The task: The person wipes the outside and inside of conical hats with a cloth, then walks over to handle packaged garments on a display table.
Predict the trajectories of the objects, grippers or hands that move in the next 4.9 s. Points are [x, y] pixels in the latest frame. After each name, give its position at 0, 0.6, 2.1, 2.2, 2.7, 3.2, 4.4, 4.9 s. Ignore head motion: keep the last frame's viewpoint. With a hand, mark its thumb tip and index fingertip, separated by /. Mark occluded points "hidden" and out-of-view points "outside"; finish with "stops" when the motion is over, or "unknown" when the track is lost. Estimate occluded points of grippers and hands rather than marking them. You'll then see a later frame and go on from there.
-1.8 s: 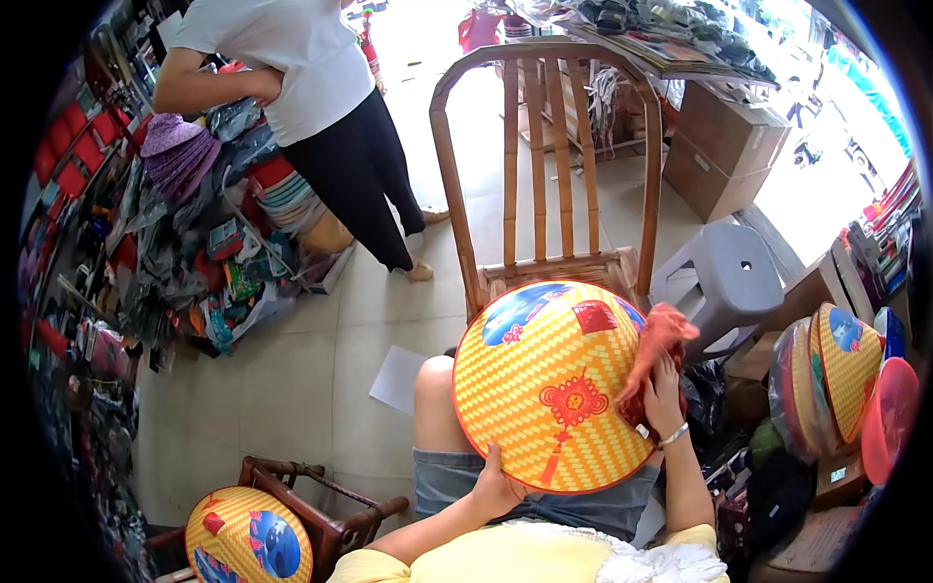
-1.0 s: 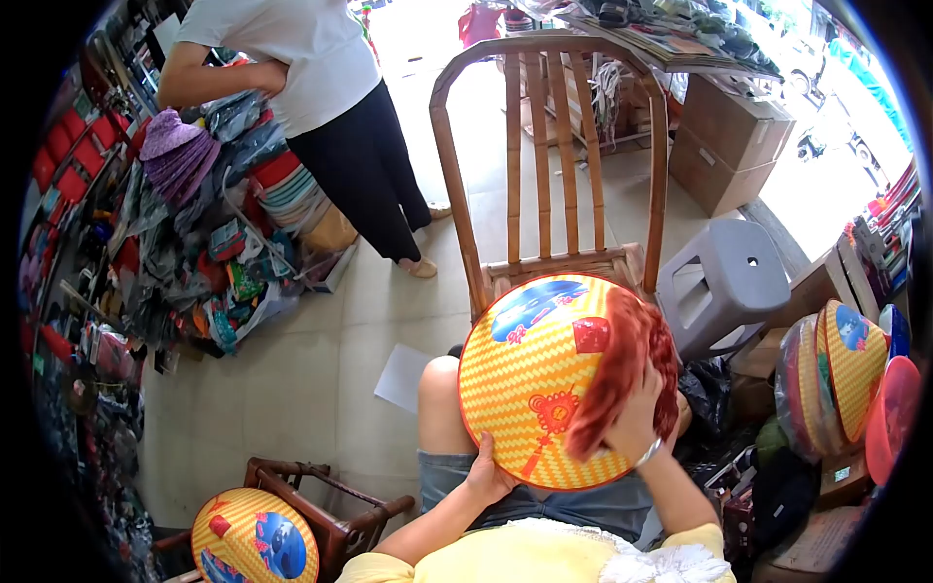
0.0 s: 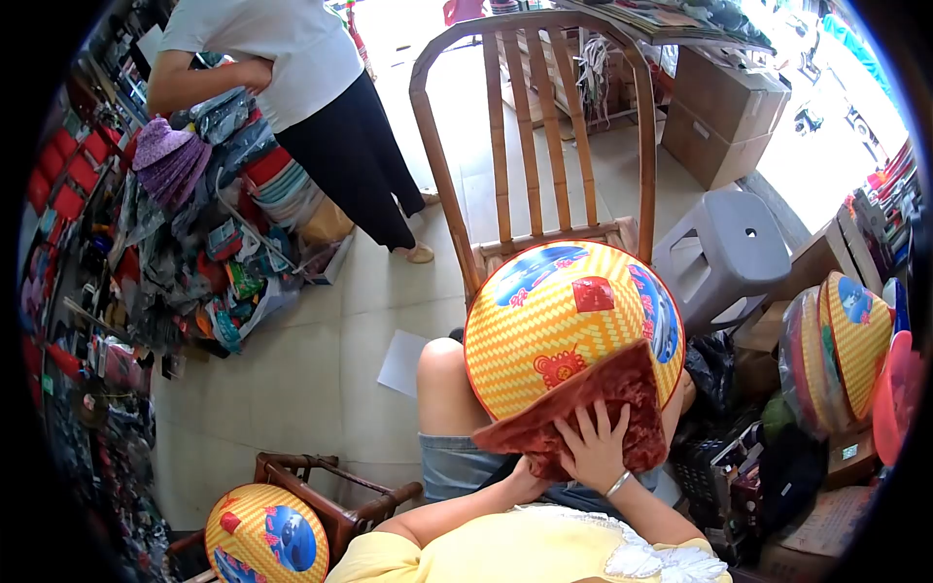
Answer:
yellow conical hat with blue pictures: [574, 341] [555, 368] [588, 351] [589, 350] [560, 370] [555, 371] [559, 380] [566, 395]
dark red cloth: [586, 415] [618, 388] [637, 353] [605, 364] [640, 306] [629, 300] [649, 309] [562, 355]
left hand: [562, 466]/[567, 446] [503, 445]/[529, 434] [514, 423]/[539, 410] [515, 425]/[536, 413] [470, 412]/[482, 405] [141, 353]/[128, 353] [469, 310]/[471, 312] [488, 312]/[507, 304]
right hand: [561, 451]/[564, 419] [585, 415]/[603, 375] [605, 383]/[640, 337] [574, 409]/[596, 358] [643, 307]/[637, 294] [646, 319]/[642, 299] [645, 307]/[632, 294] [525, 402]/[503, 349]

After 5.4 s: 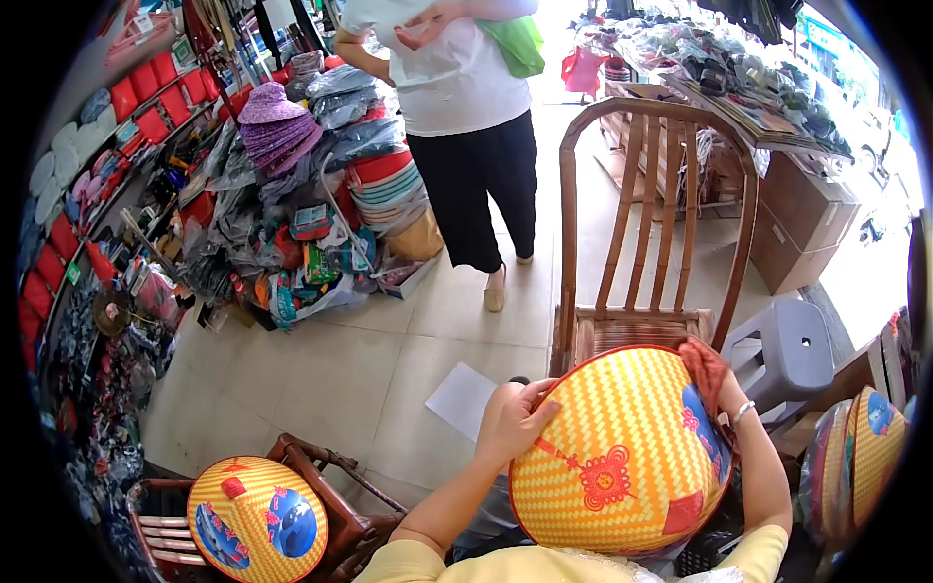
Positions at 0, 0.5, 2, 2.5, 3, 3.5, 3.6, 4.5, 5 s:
yellow conical hat with blue pictures: [620, 449] [664, 464] [616, 404] [641, 435] [655, 422] [631, 386] [623, 370] [624, 372] [672, 427]
dark red cloth: [704, 373] [644, 396] [712, 406] [721, 413] [743, 402] [722, 430] [697, 442] [699, 454] [777, 407]
left hand: [561, 399]/[564, 381] [592, 387]/[604, 380] [505, 312]/[511, 320] [611, 302]/[593, 316] [616, 306]/[602, 310] [559, 250]/[552, 269] [542, 240]/[544, 262] [554, 244]/[547, 267] [640, 315]/[623, 323]
right hand: [695, 364]/[689, 344] [621, 432]/[619, 372] [713, 395]/[709, 381] [727, 399]/[720, 383] [748, 399]/[744, 378] [732, 418]/[729, 398] [710, 432]/[710, 419] [704, 441]/[701, 432] [776, 393]/[769, 379]

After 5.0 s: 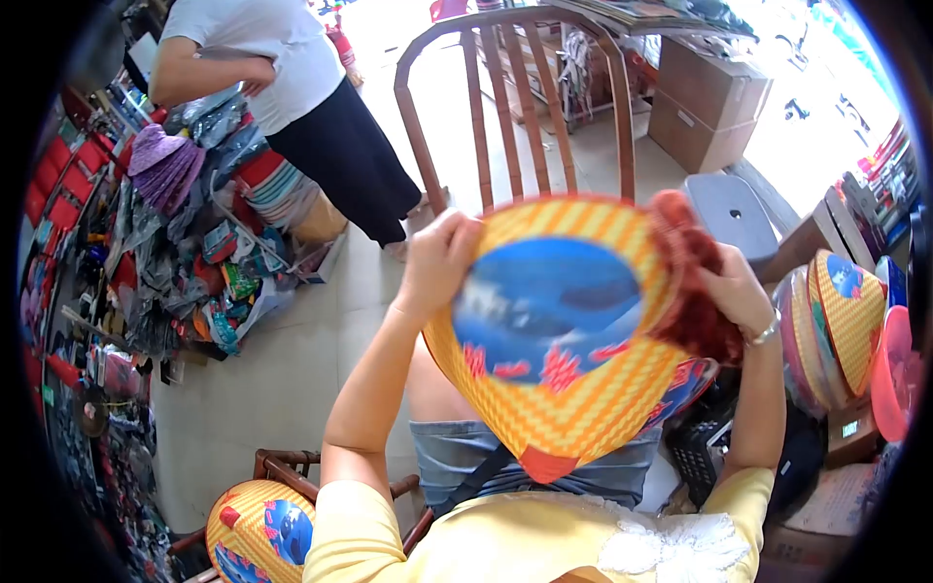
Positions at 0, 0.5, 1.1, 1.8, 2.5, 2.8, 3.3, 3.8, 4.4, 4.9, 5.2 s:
yellow conical hat with blue pictures: [557, 332] [527, 310] [556, 341] [552, 328] [571, 326] [563, 316] [554, 314] [529, 232] [560, 294] stops
dark red cloth: [691, 284] [644, 324] [567, 316] [644, 343] [518, 310] [548, 379] [647, 335] [705, 280] [587, 387] [596, 376] [599, 379]
left hand: [477, 221]/[470, 235] [451, 206]/[450, 230] [459, 283]/[471, 296] [455, 290]/[466, 300] [446, 313]/[474, 313] [450, 318]/[471, 320] [477, 341]/[500, 334] [418, 368]/[420, 314] [507, 398]/[516, 388] [450, 356]/[434, 320] [501, 396]/[491, 376]
right hand: [682, 268]/[671, 254] [651, 309]/[647, 302] [553, 363]/[556, 318] [635, 348]/[641, 326] [477, 320]/[485, 293] [533, 412]/[522, 382] [650, 336]/[668, 310] [671, 289]/[681, 266] [584, 403]/[571, 374] [579, 399]/[594, 351] [593, 381]/[598, 369]

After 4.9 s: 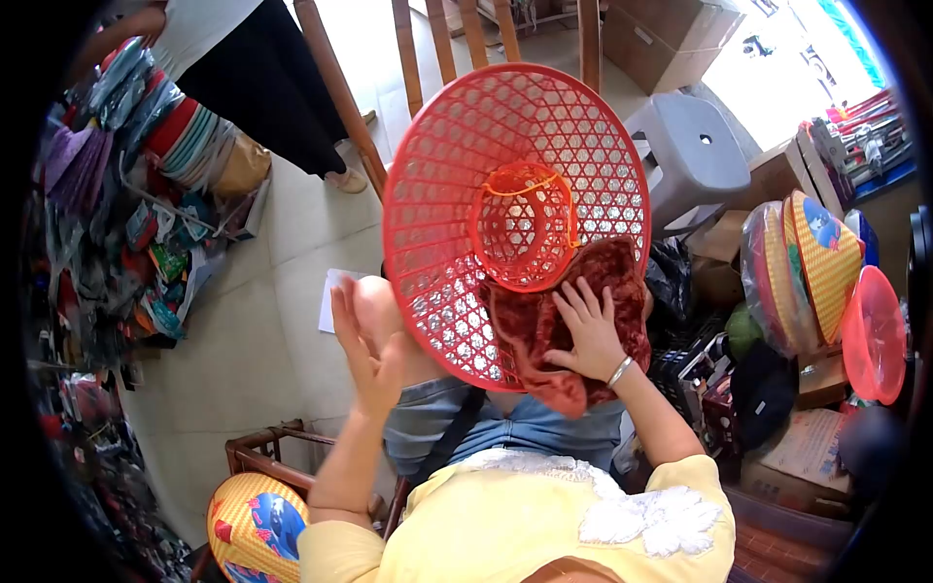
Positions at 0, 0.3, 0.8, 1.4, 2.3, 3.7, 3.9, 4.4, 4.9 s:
yellow conical hat with blue pictures: [516, 226] [514, 231] [519, 220] [487, 206] [463, 209] [457, 218] [465, 229] [469, 233] [474, 259]
dark red cloth: [566, 325] [568, 327] [570, 321] [597, 275] [485, 345] [565, 276] [568, 220] [480, 268] [498, 336]
left hand: [390, 335]/[364, 290] [458, 359]/[443, 336] [482, 359]/[480, 341] [411, 312]/[399, 290] [454, 354]/[454, 339] [431, 361]/[421, 335] [435, 370]/[425, 344] [447, 374]/[446, 356] [428, 371]/[429, 347]
right hand: [548, 352]/[560, 295] [561, 330]/[566, 315] [534, 325]/[550, 293] [590, 276]/[583, 257] [493, 342]/[476, 325] [565, 273]/[552, 258] [567, 223]/[555, 204] [501, 248]/[491, 239] [508, 309]/[490, 292]

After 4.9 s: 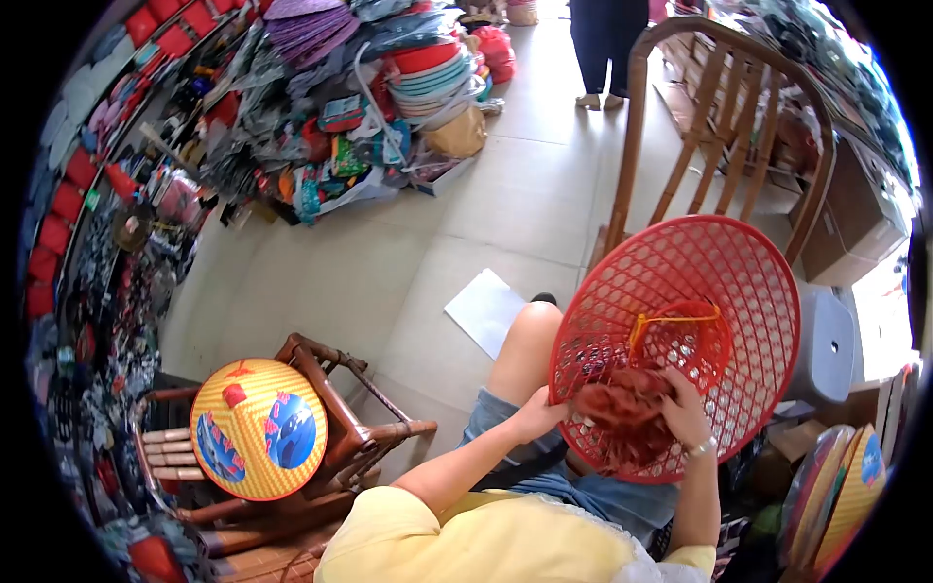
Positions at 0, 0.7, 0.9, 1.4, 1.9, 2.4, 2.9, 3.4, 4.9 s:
yellow conical hat with blue pictures: [675, 347] [203, 308] [172, 323] [241, 424] [251, 429] [260, 424] stops
dark red cloth: [627, 414] [706, 399] [688, 390] [681, 401] [676, 404] [692, 406] [715, 380] [715, 380] [727, 377]
yellow conical hat with blue pictures: [860, 488] [860, 488] [860, 488] [860, 488] [860, 488] [860, 488] [860, 488] hidden [647, 311]
left hand: [572, 408]/[585, 390] [150, 432]/[140, 413] [167, 427]/[156, 403] [239, 469]/[243, 450] [240, 484]/[243, 459] [330, 406]/[343, 379] [553, 382]/[580, 368] [563, 384]/[582, 384] [505, 325]/[540, 319]
right hand: [660, 398]/[656, 377] [719, 396]/[712, 372] [706, 387]/[696, 366] [695, 393]/[680, 376] [698, 390]/[677, 378] [721, 402]/[722, 390] [818, 479]/[819, 470] [841, 502]/[840, 499] [708, 420]/[731, 399]

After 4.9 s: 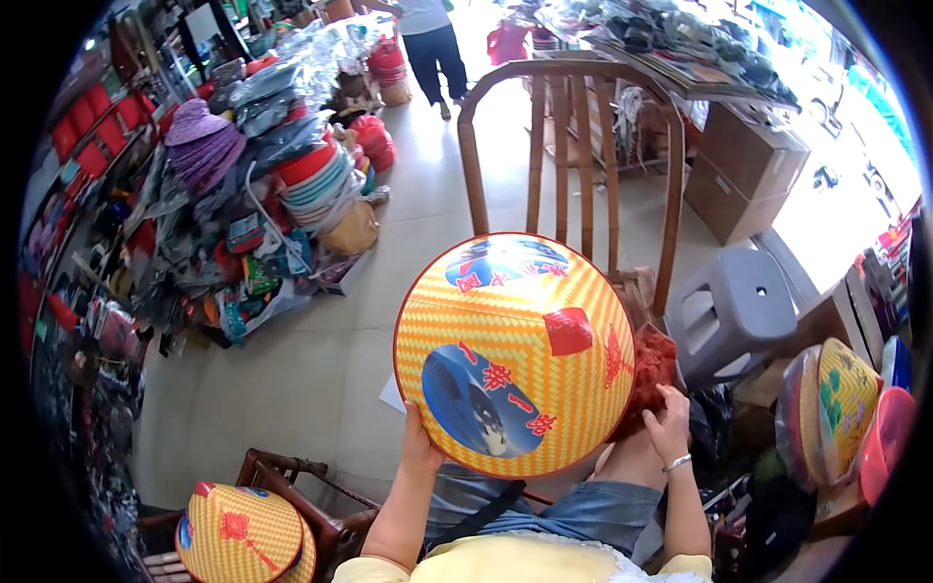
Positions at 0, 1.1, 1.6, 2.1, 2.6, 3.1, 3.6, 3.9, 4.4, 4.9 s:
dark red cloth: [650, 372] hidden [680, 386] [612, 334] [613, 348] [606, 402] [594, 438] [670, 379] [652, 388] [621, 384]
yellow conical hat with blue pictures: [515, 353] [667, 367] [589, 347] [567, 372] [572, 377] [577, 374] [586, 366] [590, 370] [582, 384] [579, 394]
left hand: [406, 400]/[438, 386] [605, 484]/[632, 471] [535, 410]/[542, 389] [505, 423]/[537, 412] [499, 426]/[541, 412] [497, 423]/[545, 412] [498, 419]/[545, 412] [514, 424]/[556, 414] [516, 438]/[544, 432] [497, 435]/[525, 434]
right hand: [640, 418]/[655, 391] [714, 416]/[715, 398] [673, 429]/[689, 410] [594, 380]/[597, 342] [601, 398]/[604, 376] [597, 435]/[592, 412] [579, 473]/[578, 440] [660, 391]/[676, 367] [655, 391]/[666, 363] [620, 413]/[629, 379]

